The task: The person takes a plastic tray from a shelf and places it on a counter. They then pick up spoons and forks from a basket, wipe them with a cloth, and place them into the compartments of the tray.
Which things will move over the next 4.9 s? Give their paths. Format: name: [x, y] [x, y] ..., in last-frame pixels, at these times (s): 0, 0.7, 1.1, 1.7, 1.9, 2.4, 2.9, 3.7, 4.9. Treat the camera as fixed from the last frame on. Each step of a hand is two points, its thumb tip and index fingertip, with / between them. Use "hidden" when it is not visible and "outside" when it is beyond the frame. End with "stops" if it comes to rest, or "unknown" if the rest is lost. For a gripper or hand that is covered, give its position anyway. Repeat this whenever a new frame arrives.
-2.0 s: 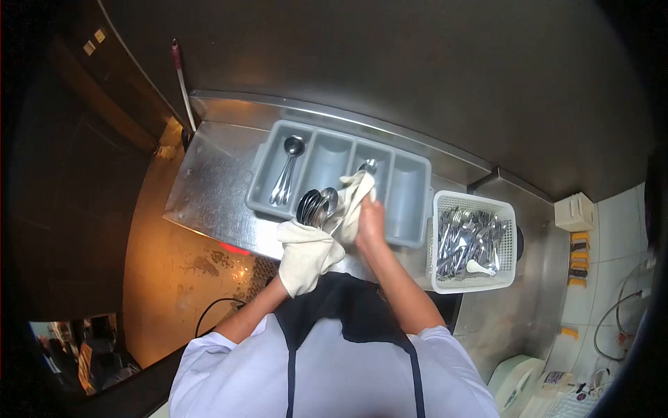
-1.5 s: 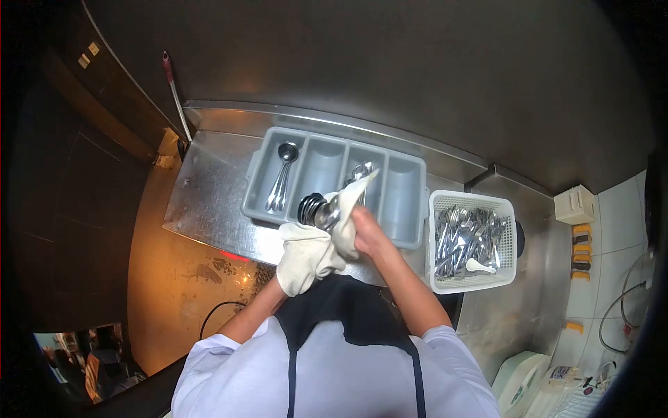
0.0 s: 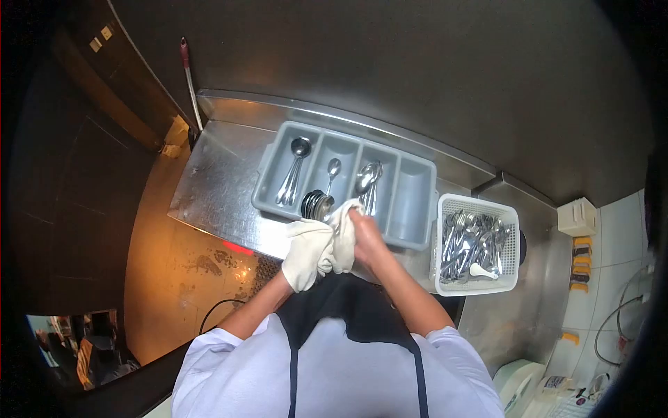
white cloth: [322, 242] [329, 237] [311, 238] [317, 239] [299, 252] [298, 251] [305, 256] [315, 262] [306, 252]
bunch of steel spoons: [315, 206] [318, 208] [299, 209] [291, 208] [288, 211] [294, 211] [301, 216] [324, 223] [304, 217]
left hand: [328, 238]/[327, 244] [333, 243]/[330, 252] [321, 247]/[319, 254] [313, 240]/[305, 242] [304, 244]/[302, 240] [319, 254]/[312, 259] [316, 244]/[320, 245] [332, 253]/[339, 250] [327, 257]/[315, 257]
right hand: [348, 209]/[335, 211] [358, 195]/[346, 199] [327, 192]/[315, 195] [350, 190]/[336, 194] [312, 222]/[304, 226] [303, 217]/[300, 218] [326, 221]/[315, 226] [328, 230]/[323, 220] [320, 210]/[312, 216]

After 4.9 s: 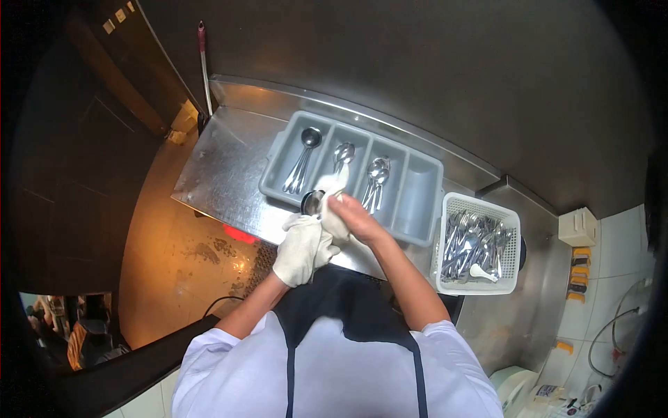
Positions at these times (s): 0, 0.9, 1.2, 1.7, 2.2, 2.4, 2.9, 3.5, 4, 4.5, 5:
white cloth: [311, 238] [303, 240] [312, 235] [334, 222] [309, 219] [288, 214] [334, 227] [341, 245] [354, 259] [358, 263] [352, 248]
bunch of steel spoons: [312, 204] [303, 194] [309, 195] [307, 192] [226, 132] [160, 94] [316, 174] [339, 211] [351, 224] [356, 243] [355, 222]
left hand: [332, 245]/[320, 244] [325, 243]/[323, 242] [322, 243]/[317, 245] [319, 243]/[313, 239] [233, 180]/[242, 169] [173, 149]/[185, 135] [322, 218]/[322, 219] [342, 252]/[340, 250] [367, 261]/[365, 259] [361, 280]/[352, 279] [354, 252]/[352, 258]
right hand: [328, 198]/[320, 203] [320, 205]/[313, 210] [334, 183]/[322, 189] [395, 176]/[375, 168] [415, 206]/[394, 191] [416, 204]/[392, 190] [369, 210]/[368, 186] [346, 213]/[345, 214] [355, 232]/[351, 217] [366, 219]/[366, 211] [374, 201]/[365, 212]

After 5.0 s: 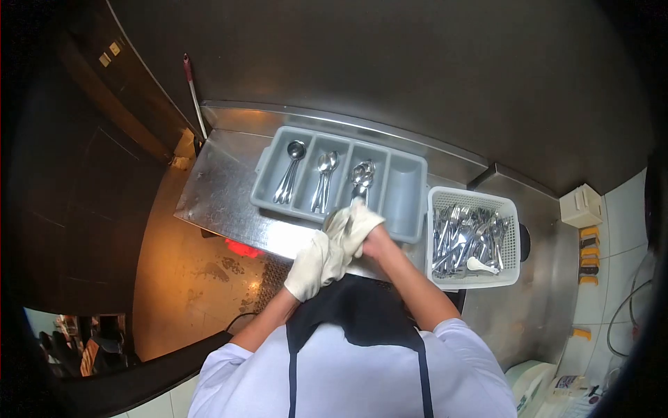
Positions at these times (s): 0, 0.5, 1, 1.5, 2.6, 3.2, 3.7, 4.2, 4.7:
white cloth: [332, 247] [323, 233] [307, 238] [243, 233] [291, 276] [293, 275] [286, 282] [310, 282] [299, 290]
left hand: [334, 250]/[335, 257] [325, 255]/[314, 238] [307, 237]/[315, 244] [239, 210]/[231, 202] [289, 259]/[263, 246] [296, 253]/[265, 237] [295, 266]/[262, 251] [329, 263]/[302, 249] [315, 280]/[284, 262]
right hand: [350, 201]/[341, 211] [330, 193]/[336, 193] [317, 205]/[320, 204] [386, 266]/[386, 263] [448, 262]/[448, 260] [452, 222]/[452, 228] [438, 239]/[444, 235] [456, 226]/[458, 227] [462, 224]/[464, 224]

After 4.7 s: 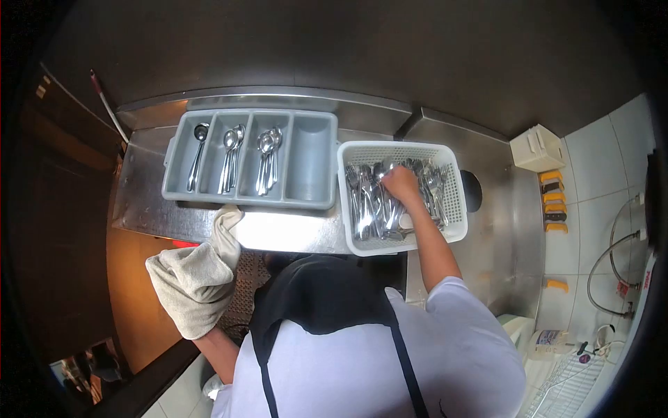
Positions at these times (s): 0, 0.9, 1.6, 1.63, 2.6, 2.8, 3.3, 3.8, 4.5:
white cloth: [196, 280] [283, 239] [284, 238] [286, 238] [309, 231] [313, 230] [307, 230] [314, 231] [301, 231]
bunch of steel spoons: hidden [304, 194] [291, 202] [295, 202] [315, 190] [335, 185] [338, 192] [337, 189] [322, 192]
left hand: [209, 268]/[178, 253] [302, 211]/[318, 215] [297, 212]/[316, 220] [300, 211]/[319, 219] [322, 197]/[339, 202] [332, 193]/[346, 204] [343, 210]/[341, 224] [345, 206]/[346, 214] [324, 202]/[328, 222]
right hand: [388, 179]/[391, 179] [378, 173]/[373, 167] [422, 172]/[417, 166] [426, 171]/[421, 164] [388, 147]/[378, 140] [367, 152]/[356, 150] [374, 166]/[369, 161] [428, 144]/[426, 138] [371, 191]/[374, 178]

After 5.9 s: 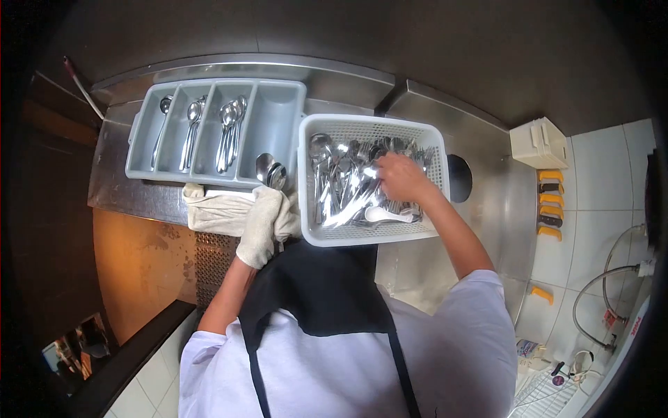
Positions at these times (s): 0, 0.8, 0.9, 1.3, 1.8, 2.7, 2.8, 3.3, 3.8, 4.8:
bunch of steel spoons: [271, 177] [263, 179] [258, 179] [258, 178] [262, 179] [266, 176] [262, 176] [265, 173] [270, 174] [271, 173]
left hand: [276, 191]/[278, 204] [270, 199]/[273, 205] [267, 200]/[272, 206] [258, 194]/[280, 202] [265, 195]/[280, 200] [270, 188]/[288, 202] [267, 187]/[288, 203] [275, 193]/[288, 198] [274, 194]/[292, 198] [276, 189]/[284, 199]
right hand: [386, 182]/[383, 179] [376, 189]/[376, 180] [372, 189]/[372, 180] [381, 206]/[376, 193] [358, 145]/[356, 132] [372, 162]/[370, 147] [371, 185]/[371, 174] [371, 179]/[371, 178] [362, 198]/[368, 194] [368, 153]/[379, 142]

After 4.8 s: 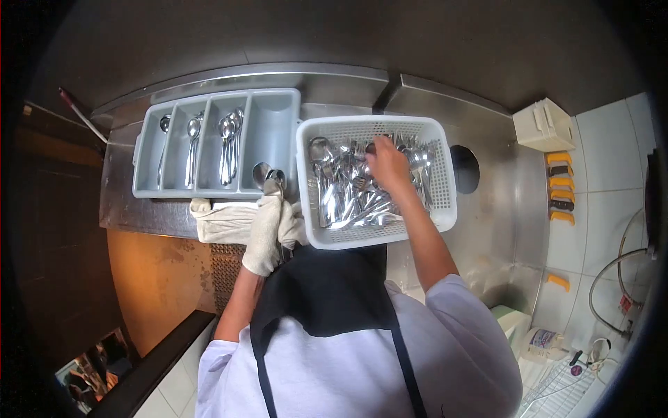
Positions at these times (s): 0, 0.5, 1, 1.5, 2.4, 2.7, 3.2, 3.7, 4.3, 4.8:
white cloth: [250, 228] [245, 227] [256, 227] [260, 232] [257, 230] [256, 233] [266, 227] [278, 234] [273, 230] [267, 228]
bunch of steel spoons: [270, 183] [264, 185] [288, 179] [292, 185] [283, 186] [290, 188] [300, 181] [310, 186] [299, 182] [292, 180]
left hand: [277, 197]/[285, 207] [270, 198]/[276, 200] [299, 189]/[299, 205] [298, 205]/[300, 214] [287, 196]/[293, 210] [287, 204]/[297, 214] [283, 186]/[307, 197] [316, 200]/[319, 223] [317, 219]/[311, 221] [298, 203]/[305, 206]
right hand: [368, 152]/[377, 141] [411, 128]/[412, 124] [353, 182]/[357, 173] [390, 143]/[390, 141] [376, 162]/[371, 151] [387, 191]/[383, 190] [332, 188]/[332, 173] [415, 159]/[416, 151] [401, 135]/[401, 130] [396, 149]/[398, 146]

